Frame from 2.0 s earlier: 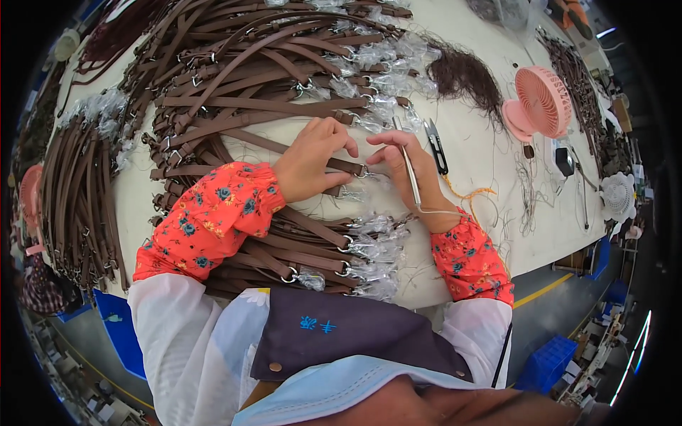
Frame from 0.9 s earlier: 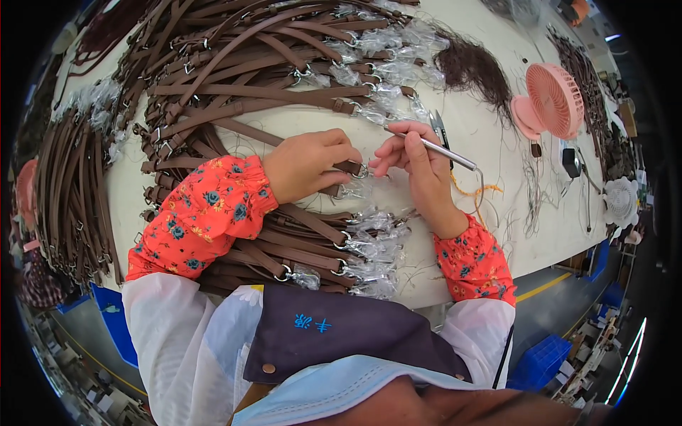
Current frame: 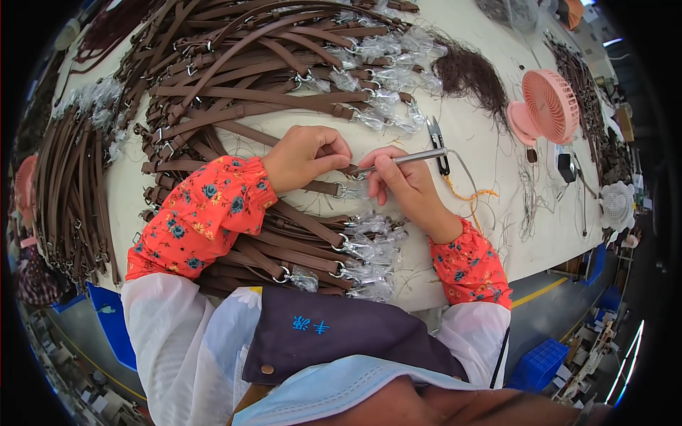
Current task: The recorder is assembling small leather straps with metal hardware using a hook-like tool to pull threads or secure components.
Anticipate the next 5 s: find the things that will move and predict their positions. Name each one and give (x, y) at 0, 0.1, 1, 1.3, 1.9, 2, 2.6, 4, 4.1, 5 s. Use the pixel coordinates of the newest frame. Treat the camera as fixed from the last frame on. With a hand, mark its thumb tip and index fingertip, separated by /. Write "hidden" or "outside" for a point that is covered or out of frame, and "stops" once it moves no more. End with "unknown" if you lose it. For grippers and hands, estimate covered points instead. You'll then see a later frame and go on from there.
silver corded pen tool: (410, 158) (410, 157) (420, 151) (404, 146) (412, 137) (413, 137) (417, 139) (430, 150) (425, 146) (417, 149)
left hand: (342, 160)/(338, 162) (342, 161)/(340, 162) (346, 148)/(343, 145) (329, 172)/(339, 160) (331, 168)/(336, 158) (332, 166)/(336, 159) (338, 159)/(335, 157) (350, 154)/(346, 147) (347, 151)/(342, 146) (344, 151)/(337, 148)
right hand: (381, 157)/(363, 168) (379, 157)/(361, 169) (383, 151)/(366, 161) (386, 141)/(363, 150) (391, 133)/(366, 139) (391, 133)/(366, 140) (396, 135)/(370, 141) (412, 139)/(387, 143) (408, 138)/(383, 143) (395, 143)/(370, 158)

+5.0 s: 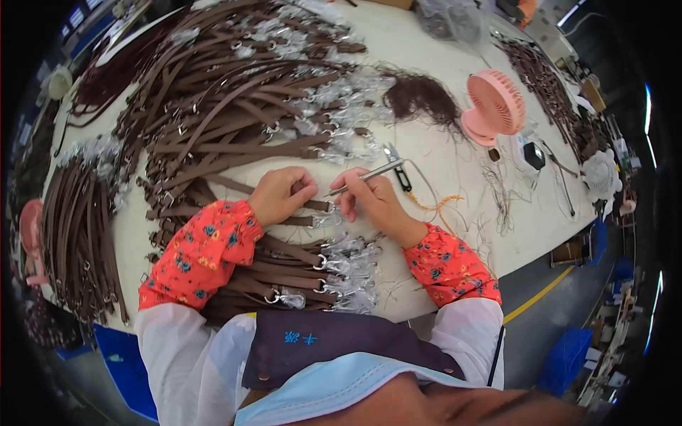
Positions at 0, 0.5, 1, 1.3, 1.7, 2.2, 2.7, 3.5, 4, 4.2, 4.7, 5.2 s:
right hand: (349, 174)/(333, 192) (342, 183)/(330, 199) (341, 182)/(332, 204) (340, 182)/(331, 204) (340, 183)/(332, 205) (358, 170)/(338, 180) (357, 172)/(338, 183) (339, 184)/(328, 202) (345, 179)/(330, 195) (356, 170)/(337, 185) (342, 181)/(328, 199) unknown

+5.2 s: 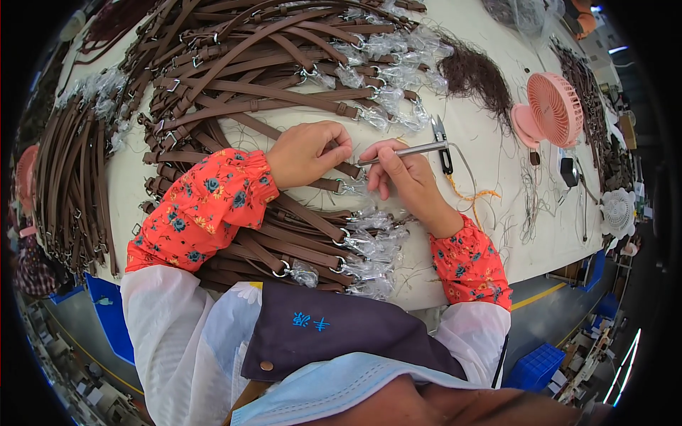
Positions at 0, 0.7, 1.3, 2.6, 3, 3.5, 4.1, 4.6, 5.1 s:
silver corded pen tool: (417, 151) (427, 151) (418, 160) (398, 182) (419, 168) (419, 143) (413, 150) (412, 149) (419, 145)
brown leather strap with clasp: (262, 91) (262, 91) (264, 122) (242, 102) (275, 125) (264, 116) (267, 118) stops
left hand: (347, 153)/(340, 147) (339, 138)/(352, 120) (343, 170)/(352, 154) (313, 145)/(316, 130) (342, 171)/(343, 162) (346, 158)/(345, 152) unknown

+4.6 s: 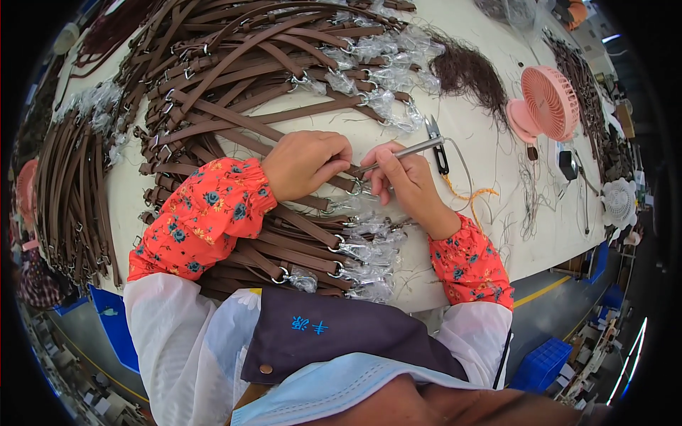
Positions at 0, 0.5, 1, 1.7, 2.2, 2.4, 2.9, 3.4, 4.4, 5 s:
silver corded pen tool: (406, 151) (413, 147) (407, 149) (425, 149) (423, 148) (423, 147) (405, 151) (404, 152) (405, 149) (417, 162)
brown leather strap with clasp: (262, 129) (262, 128) (262, 129) (260, 130) (258, 133) (260, 134) (259, 133) (259, 133) (260, 134) (242, 142)
left hand: (342, 165)/(341, 158) (345, 165)/(347, 154) (342, 162)/(345, 156) (336, 171)/(337, 161) (341, 179)/(350, 165) (345, 178)/(351, 171) (342, 165)/(341, 158) unknown
right hand: (384, 149)/(365, 171) (391, 144)/(370, 161) (387, 145)/(368, 167) (405, 141)/(379, 147) (404, 139)/(379, 146) (406, 137)/(380, 144) (382, 149)/(364, 169) (379, 150)/(361, 170) (384, 145)/(364, 166) (390, 150)/(372, 143)

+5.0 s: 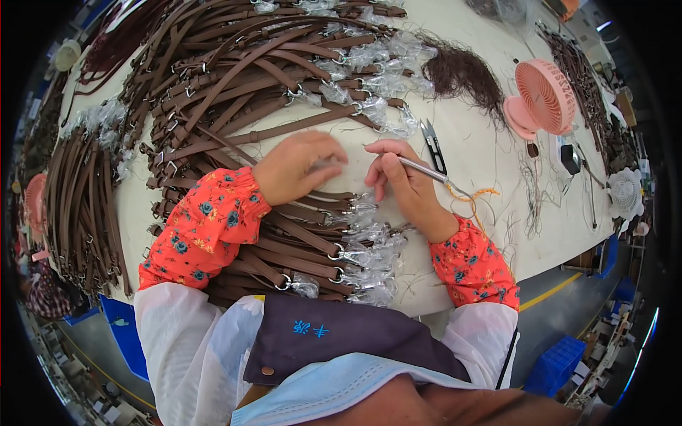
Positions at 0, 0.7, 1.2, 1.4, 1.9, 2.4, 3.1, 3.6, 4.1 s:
silver corded pen tool: (413, 166) (413, 171) (408, 155) (408, 155) (401, 158) (401, 157) (424, 149) (417, 146) (403, 153)
brown leather strap with clasp: (256, 136) (246, 163) stops
left hand: (318, 191)/(332, 180) (325, 182)/(329, 168) (333, 178)/(333, 168) (334, 180)/(333, 171) (334, 174)/(332, 163) (334, 169)/(331, 160) (348, 177)/(356, 165) (344, 164)/(341, 158) (337, 158)/(334, 157)
right hand: (386, 157)/(368, 151) (387, 157)/(369, 147) (385, 150)/(364, 161) (384, 151)/(364, 162) (375, 156)/(362, 183) (373, 156)/(359, 171) (407, 137)/(382, 130) (404, 139)/(376, 149) (380, 149)/(361, 166)

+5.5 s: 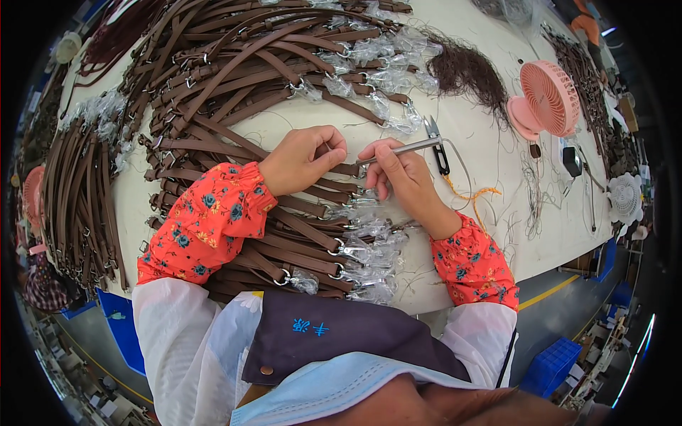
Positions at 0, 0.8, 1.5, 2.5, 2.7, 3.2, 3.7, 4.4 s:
silver corded pen tool: (404, 149) (420, 147) (415, 146) (401, 153) (401, 152) (405, 151) (404, 151) (412, 159)
brown leather strap with clasp: (250, 154) (253, 146) (255, 146) (254, 145) (254, 144) (254, 146) (255, 146) (237, 149)
left hand: (340, 156)/(337, 156) (331, 170)/(329, 157) (339, 165)/(341, 160) (339, 164)/(337, 161) (338, 164)/(336, 161) (339, 162)/(342, 156) (338, 160)/(338, 154) (328, 179)/(333, 173)
right hand: (383, 144)/(363, 162) (402, 139)/(377, 140) (397, 140)/(372, 152) (378, 150)/(359, 169) (376, 150)/(359, 168) (383, 146)/(363, 162) (380, 146)/(360, 162) (385, 151)/(366, 146)

